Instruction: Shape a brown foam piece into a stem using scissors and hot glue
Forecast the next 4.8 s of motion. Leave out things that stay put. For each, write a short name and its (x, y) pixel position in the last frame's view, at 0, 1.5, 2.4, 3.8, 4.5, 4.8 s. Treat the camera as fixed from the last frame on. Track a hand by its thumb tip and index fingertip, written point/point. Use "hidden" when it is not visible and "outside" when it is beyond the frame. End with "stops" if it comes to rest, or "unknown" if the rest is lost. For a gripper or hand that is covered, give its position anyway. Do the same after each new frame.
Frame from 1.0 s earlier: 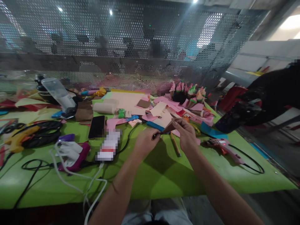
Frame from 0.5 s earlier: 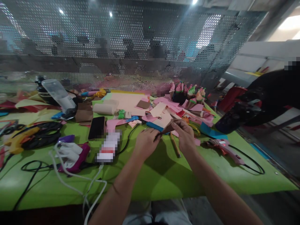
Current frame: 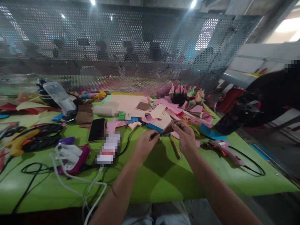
left hand: (158, 135)/(160, 138) (163, 141)/(162, 142) (165, 142)/(163, 140) (160, 130)/(161, 135) (159, 134)/(163, 132) (157, 135)/(161, 136)
right hand: (171, 124)/(170, 127) (171, 125)/(172, 127) (171, 126)/(172, 126) (167, 128)/(167, 128) stops

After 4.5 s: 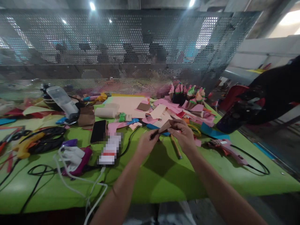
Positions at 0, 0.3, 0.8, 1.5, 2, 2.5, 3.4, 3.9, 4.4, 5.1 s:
left hand: (159, 134)/(163, 132) (158, 135)/(161, 136) (160, 138)/(161, 139) (160, 136)/(162, 138) (160, 135)/(162, 137) (158, 135)/(160, 135) (160, 138)/(161, 132) (161, 137)/(160, 139) (165, 135)/(164, 139) (164, 134)/(164, 137)

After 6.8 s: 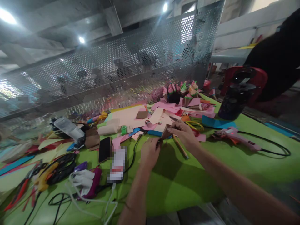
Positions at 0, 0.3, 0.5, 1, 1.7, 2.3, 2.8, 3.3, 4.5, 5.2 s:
left hand: (159, 143)/(161, 142) (158, 142)/(160, 142) (157, 141)/(159, 142) (156, 141)/(160, 143) (162, 140)/(164, 146) (166, 142)/(168, 146) (165, 143)/(169, 145) (160, 141)/(162, 143) (161, 139)/(162, 142) (159, 137)/(160, 143)
right hand: (168, 129)/(170, 132) (167, 128)/(170, 132) (167, 128)/(170, 131) (167, 129)/(167, 129) (163, 138)/(161, 125) (161, 142)/(162, 137) (160, 143)/(160, 137) (167, 132)/(167, 127) (168, 129)/(170, 129) (167, 130)/(170, 131)

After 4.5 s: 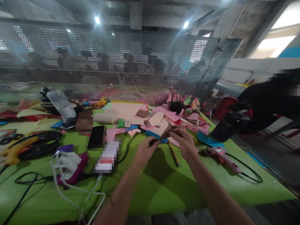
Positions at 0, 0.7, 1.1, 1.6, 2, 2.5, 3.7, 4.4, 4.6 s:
right hand: (170, 133)/(171, 134) (169, 134)/(170, 136) (167, 135)/(169, 135) (168, 135)/(168, 135) (168, 135)/(169, 136) (166, 136)/(167, 136) (165, 138)/(166, 139) stops

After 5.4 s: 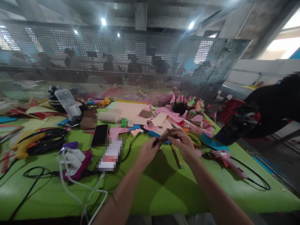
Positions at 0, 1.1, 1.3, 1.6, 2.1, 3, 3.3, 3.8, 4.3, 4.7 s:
brown foam piece: (165, 136) (167, 135) (168, 136) (168, 136) (166, 139) (164, 140) (166, 140) (166, 142) (167, 142) (165, 140)
left hand: (161, 142)/(163, 143) (161, 142)/(162, 139) (161, 141)/(162, 141) (160, 140)/(161, 141) (160, 138)/(160, 134) (158, 136)/(161, 135) (161, 137)/(162, 133) (162, 137)/(161, 135) (160, 136)/(159, 137) (157, 134)/(156, 136)
right hand: (168, 137)/(169, 138) (174, 133)/(174, 136) (173, 133)/(173, 137) (173, 134)/(172, 136) (167, 140)/(168, 141) (169, 140)/(169, 138) (170, 140)/(170, 138) (168, 140)/(169, 140) (168, 138)/(168, 139) (172, 135)/(168, 134)

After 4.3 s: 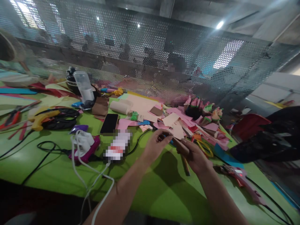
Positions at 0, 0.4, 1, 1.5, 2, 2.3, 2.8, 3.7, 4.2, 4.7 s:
brown foam piece: (179, 144) (177, 141) (177, 139) (180, 141) (177, 137) (176, 137) (174, 139) (180, 140) (183, 140) (184, 140)
left hand: (173, 136)/(172, 137) (171, 134)/(169, 135) (172, 136)/(169, 136) (176, 140)/(175, 139) (174, 139)/(174, 136) (173, 137)/(173, 142) (171, 135)/(168, 143) (178, 143)/(176, 147) (173, 148)/(174, 152) (175, 146)/(175, 146)
right hand: (180, 140)/(179, 141) (186, 138)/(181, 136) (183, 140)/(181, 136) (181, 144)/(180, 135) (183, 140)/(184, 139) (180, 142)/(182, 141) (178, 144)/(179, 145) (187, 139)/(185, 141) (188, 138)/(188, 142) unknown

